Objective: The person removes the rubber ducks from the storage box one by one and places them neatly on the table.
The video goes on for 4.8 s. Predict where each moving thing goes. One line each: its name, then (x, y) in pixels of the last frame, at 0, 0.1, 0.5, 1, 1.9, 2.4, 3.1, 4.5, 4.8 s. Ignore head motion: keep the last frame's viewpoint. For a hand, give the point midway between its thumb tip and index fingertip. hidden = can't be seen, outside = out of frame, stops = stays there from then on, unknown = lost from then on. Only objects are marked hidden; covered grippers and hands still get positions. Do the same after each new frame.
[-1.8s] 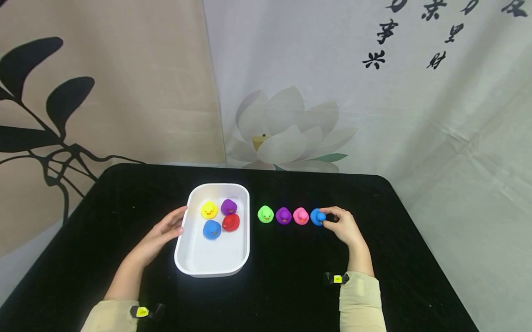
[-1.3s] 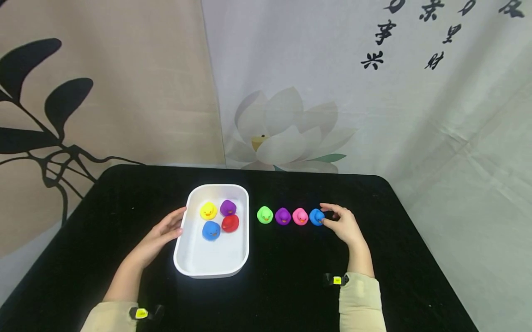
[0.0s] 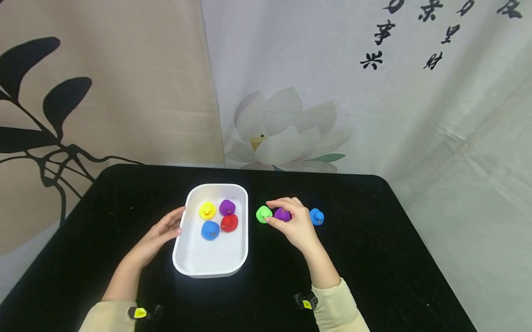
blue rubber duck: (210, 231) (210, 231) (210, 231) (210, 231) (210, 231) (210, 231) (212, 229) (235, 204) (251, 202)
right hand: (262, 210) (254, 213) (230, 220) (215, 223) (206, 227) (206, 229) (207, 226) (232, 205) (248, 202)

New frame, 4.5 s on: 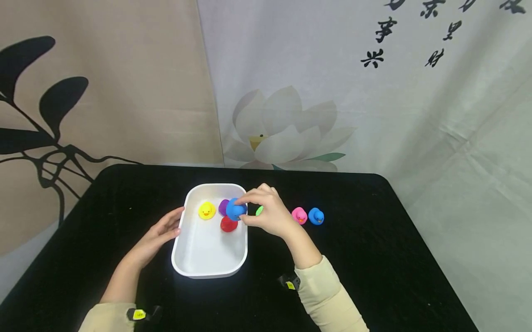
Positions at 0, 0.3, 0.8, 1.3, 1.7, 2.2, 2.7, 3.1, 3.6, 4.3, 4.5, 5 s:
blue rubber duck: (236, 209) (252, 206) (284, 202) (309, 204) (322, 202) (334, 204) (336, 210) (334, 215) stops
right hand: (233, 210) (250, 207) (283, 204) (308, 204) (322, 202) (333, 204) (335, 209) (332, 212) (330, 215) (333, 207) (328, 203) (305, 202)

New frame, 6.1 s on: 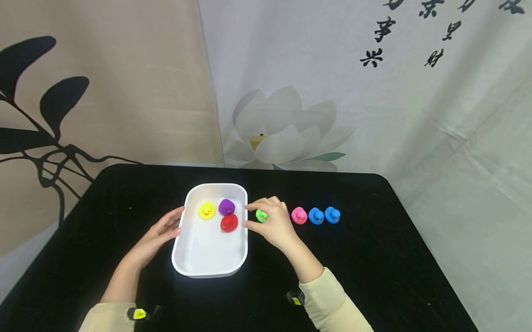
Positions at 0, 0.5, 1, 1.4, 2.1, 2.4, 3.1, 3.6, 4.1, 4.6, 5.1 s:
red rubber duck: (229, 222) (229, 222) (229, 223) (229, 223) (227, 222) (227, 221) (234, 211) (255, 206) (281, 204) (303, 205) (325, 207)
right hand: (239, 215) (223, 219) (220, 220) (219, 221) (218, 220) (218, 218) (227, 210) (248, 207) (275, 206) (300, 208) (322, 208)

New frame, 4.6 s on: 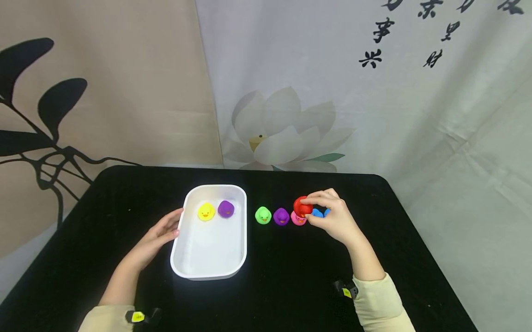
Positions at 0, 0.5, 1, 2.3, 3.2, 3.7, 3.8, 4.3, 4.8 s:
red rubber duck: (303, 207) (324, 208) (339, 208) (349, 215) stops
right hand: (299, 210) (322, 210) (337, 210) (346, 214) (346, 213) (346, 204) (342, 203) (320, 204) (288, 205)

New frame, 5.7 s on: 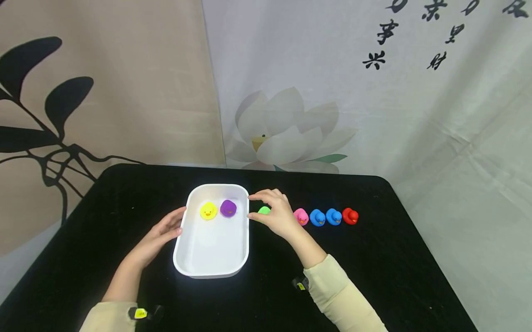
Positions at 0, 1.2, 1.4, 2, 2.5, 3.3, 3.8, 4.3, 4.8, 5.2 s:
purple rubber duck: (229, 208) (228, 209) (228, 209) (228, 209) (228, 209) (232, 201) (242, 199) (262, 201) (290, 205) (313, 208)
right hand: (244, 207) (222, 206) (222, 206) (221, 208) (221, 207) (225, 200) (236, 199) (258, 202) (286, 207) (309, 209)

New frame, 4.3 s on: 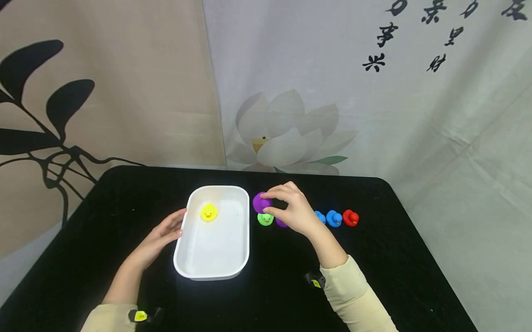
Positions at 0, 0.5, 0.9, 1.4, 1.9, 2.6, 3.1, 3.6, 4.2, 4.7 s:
purple rubber duck: (263, 203) (291, 207) (313, 210) (336, 211) (351, 211) (365, 211) (368, 215) (368, 217) stops
right hand: (258, 204) (287, 209) (310, 211) (333, 212) (348, 210) (362, 210) (366, 213) (365, 215) (363, 216) (366, 209)

